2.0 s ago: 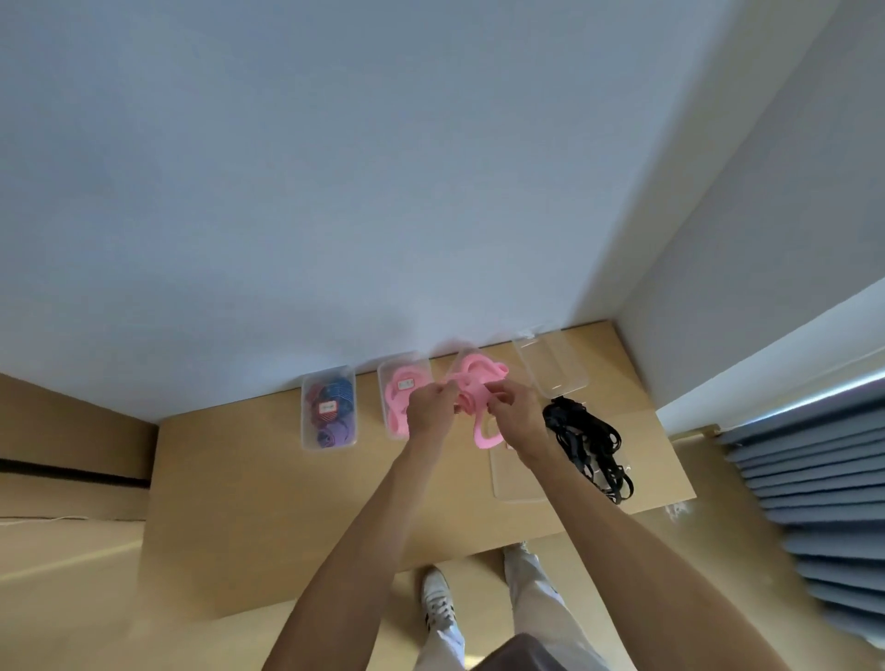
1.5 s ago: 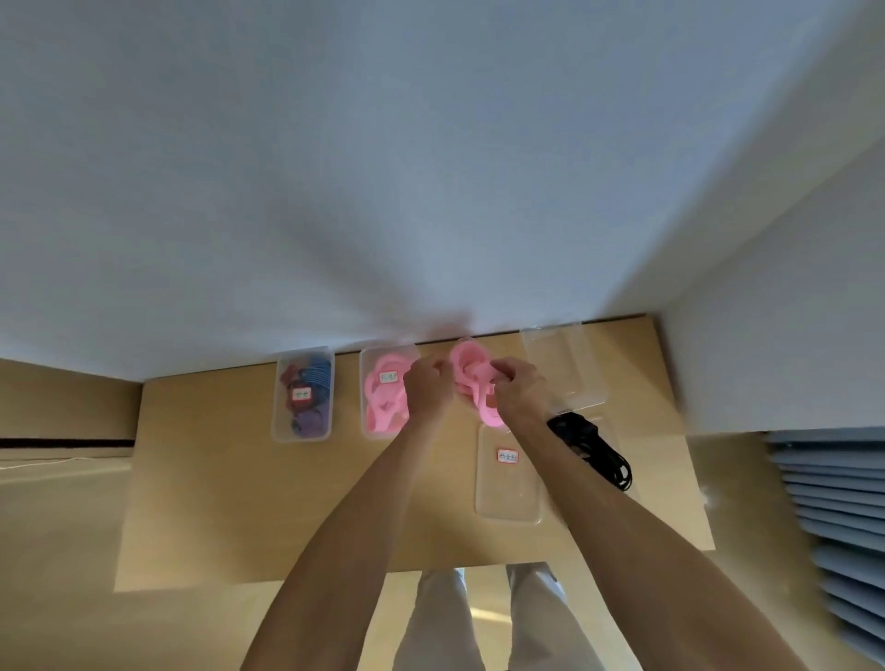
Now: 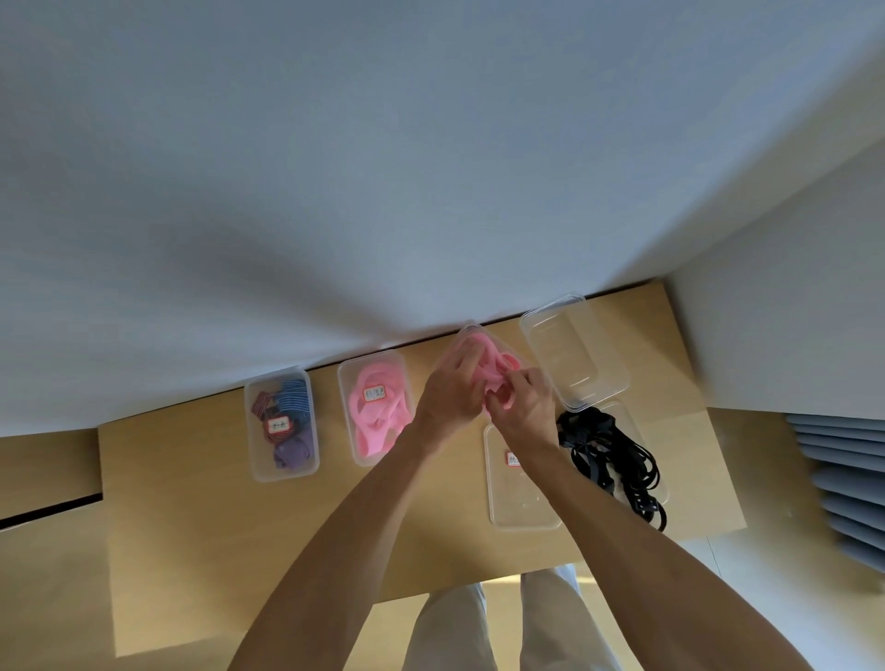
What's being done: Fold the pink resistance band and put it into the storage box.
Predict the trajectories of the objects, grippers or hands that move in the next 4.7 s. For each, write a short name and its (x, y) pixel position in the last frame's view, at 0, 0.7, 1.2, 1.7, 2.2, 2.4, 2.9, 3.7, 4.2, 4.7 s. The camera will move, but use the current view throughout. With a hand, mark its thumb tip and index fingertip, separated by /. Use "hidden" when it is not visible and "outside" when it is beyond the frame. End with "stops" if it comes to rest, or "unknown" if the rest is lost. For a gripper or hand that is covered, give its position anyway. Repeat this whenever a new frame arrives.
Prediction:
pink resistance band: (494, 367) (467, 380) (458, 378) (459, 386) stops
clear storage box: (485, 368) (485, 368) (485, 368) (485, 368) (485, 368) (485, 368) (485, 368) (485, 368) (485, 368) (460, 396)
clear labeled lid: (519, 479) (519, 479) (519, 479) (519, 479) (519, 471) (513, 477) (519, 471) (455, 395) (462, 384) (466, 396)
left hand: (482, 369)/(482, 357) (448, 384)/(453, 371) (445, 400)/(450, 392) (418, 402)/(426, 402) (487, 466)/(491, 456) (487, 476)/(482, 465) (483, 474)/(475, 461) (416, 400)/(416, 404) (414, 371)/(418, 378) (407, 375)/(417, 379)
right hand: (496, 395)/(504, 392) (504, 402)/(503, 392) (470, 392)/(463, 387) (510, 427)/(503, 403) (542, 473)/(558, 452) (547, 475)/(556, 460) (559, 466)/(549, 462) (491, 377)/(490, 364) (496, 356)/(491, 361) (486, 350)/(490, 347)

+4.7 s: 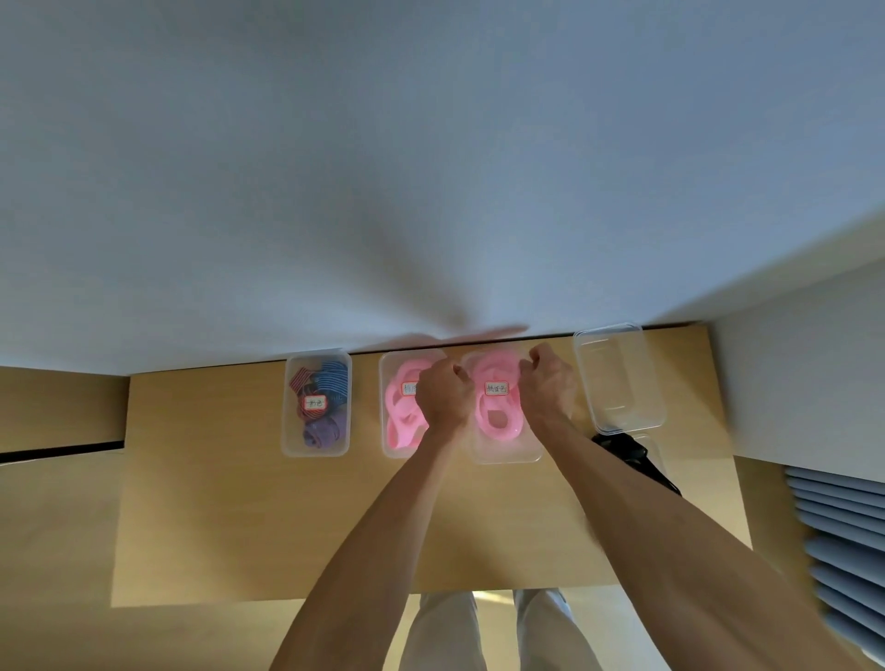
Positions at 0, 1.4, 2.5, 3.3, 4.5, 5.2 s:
pink resistance band: (498, 396) (507, 414) (506, 418) (503, 414) (468, 386) (461, 384)
clear storage box: (501, 403) (505, 422) (504, 423) (503, 418) (469, 391) (458, 385)
clear labeled lid: (501, 404) (504, 419) (505, 421) (503, 415) (469, 389) (460, 385)
left hand: (452, 374)/(459, 380) (482, 397)/(480, 369) (485, 413)/(479, 398) (463, 454)/(465, 453) (431, 416)/(417, 375) (620, 480)/(606, 470)
right hand: (531, 362)/(533, 361) (538, 380)/(543, 374) (547, 421)/(545, 417) (543, 451)/(542, 452) (476, 425)/(478, 373) (673, 499)/(676, 459)

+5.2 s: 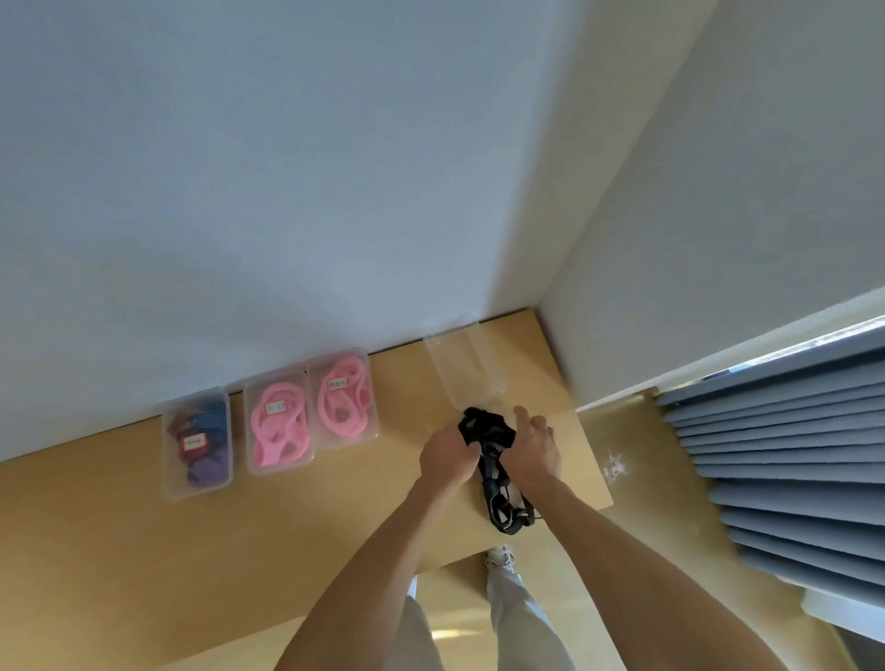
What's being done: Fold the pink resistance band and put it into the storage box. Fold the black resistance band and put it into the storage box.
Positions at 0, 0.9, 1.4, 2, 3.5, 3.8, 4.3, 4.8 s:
black resistance band with hooks: (488, 434) (477, 423) (479, 393) (438, 396) (412, 371) (405, 362) (423, 360) (438, 374)
left hand: (471, 443)/(463, 440) (471, 426)/(466, 429) (470, 422)/(482, 408) (412, 396)/(416, 382) (374, 397)/(380, 399) (371, 400)/(381, 406) (366, 408)/(383, 409) (361, 399)/(380, 383)
right hand: (516, 448)/(515, 416) (494, 439)/(487, 437) (476, 415)/(486, 425) (467, 421)/(459, 432) (408, 431)/(419, 411) (412, 421)/(432, 444) (429, 423)/(411, 425) (457, 436)/(444, 412)

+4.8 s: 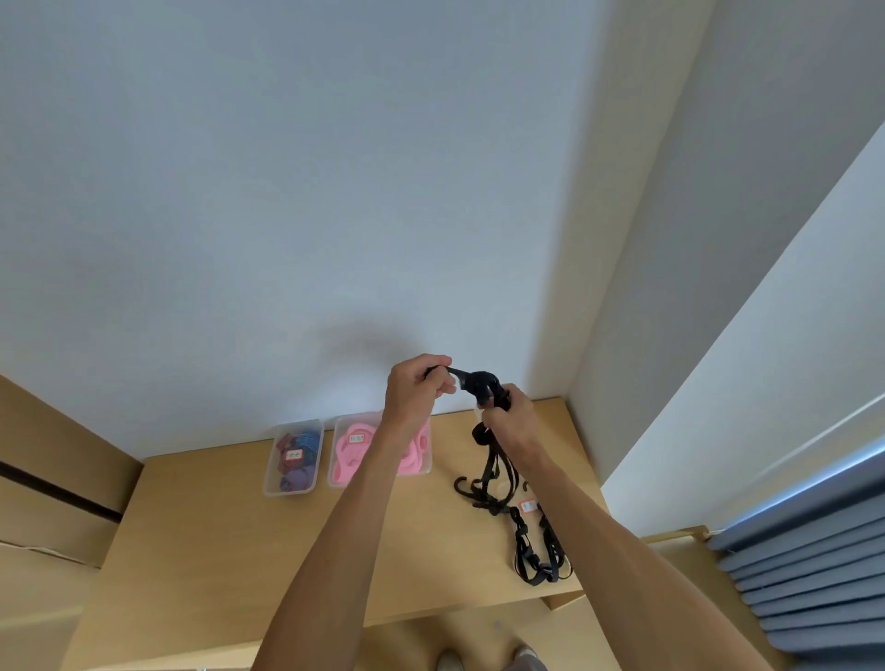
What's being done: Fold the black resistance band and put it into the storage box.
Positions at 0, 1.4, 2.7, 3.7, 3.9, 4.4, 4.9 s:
black resistance band with hooks: (483, 392) (452, 354) (455, 375) (439, 326) (454, 320) (414, 293) (439, 309)
left hand: (439, 373)/(452, 364) (425, 357)/(421, 359) (435, 375)/(435, 372) (387, 320)/(408, 320) (393, 324)/(415, 329) (370, 284)/(381, 291) (407, 305)/(420, 300)
right hand: (492, 416)/(485, 401) (454, 367)/(452, 353) (440, 394)/(445, 397) (449, 317)/(438, 306) (469, 306)/(446, 290) (430, 325)/(425, 311) (450, 279)/(456, 284)

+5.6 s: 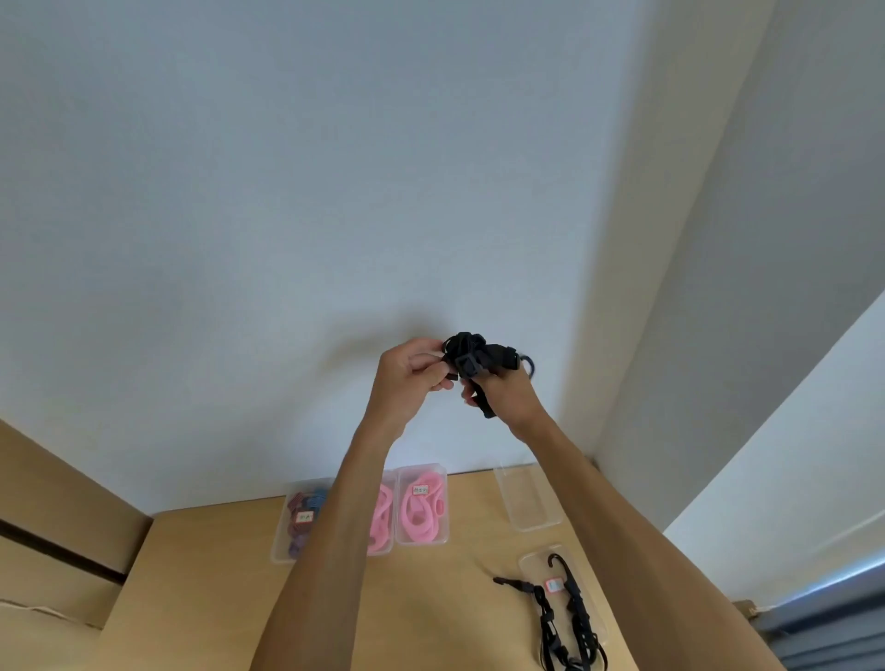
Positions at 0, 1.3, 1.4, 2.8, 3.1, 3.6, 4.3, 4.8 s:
black resistance band with hooks: (477, 361) (479, 394) (480, 383) (489, 424) (473, 408) (493, 408) (489, 414) (489, 425)
left hand: (441, 367)/(450, 353) (452, 394)/(463, 397) (456, 387)/(464, 390) (450, 417)/(470, 414) (450, 415)/(461, 411) (465, 409)/(478, 410) (458, 423)/(472, 424) (467, 453)/(480, 436)
right hand: (469, 369)/(463, 373) (484, 381)/(481, 395) (487, 391)/(477, 399) (498, 382)/(497, 397) (505, 380)/(489, 393) (507, 396)/(503, 413) (493, 417)/(499, 435) (497, 423)/(509, 427)

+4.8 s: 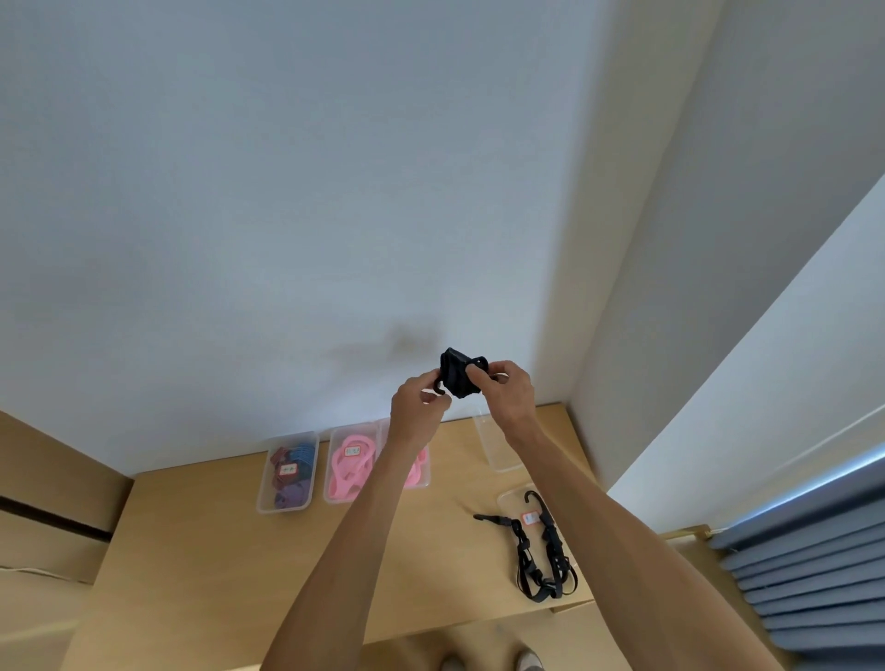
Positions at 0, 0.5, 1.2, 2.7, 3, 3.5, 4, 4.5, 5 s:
black resistance band with hooks: (462, 372) (490, 411) (496, 410) (493, 421) (492, 422) (492, 422) (492, 422) (492, 422) hidden
black resistance band with hooks: (541, 556) (541, 556) (541, 556) (541, 556) (541, 556) (529, 565) (531, 544) (508, 454) (477, 444)
left hand: (441, 400)/(453, 383) (477, 431)/(476, 398) (485, 421)/(482, 401) (477, 418)/(478, 415) (475, 452)/(472, 453) (494, 512)/(488, 510) (470, 513)/(479, 509) (470, 442)/(474, 437) (428, 399)/(434, 416)
right hand: (470, 369)/(482, 373) (510, 408)/(501, 418) (513, 409)/(512, 404) (518, 425)/(512, 416) (538, 449)/(532, 438) (529, 499)/(517, 492) (510, 515)/(504, 511) (498, 453)/(501, 441) (465, 437)/(483, 413)

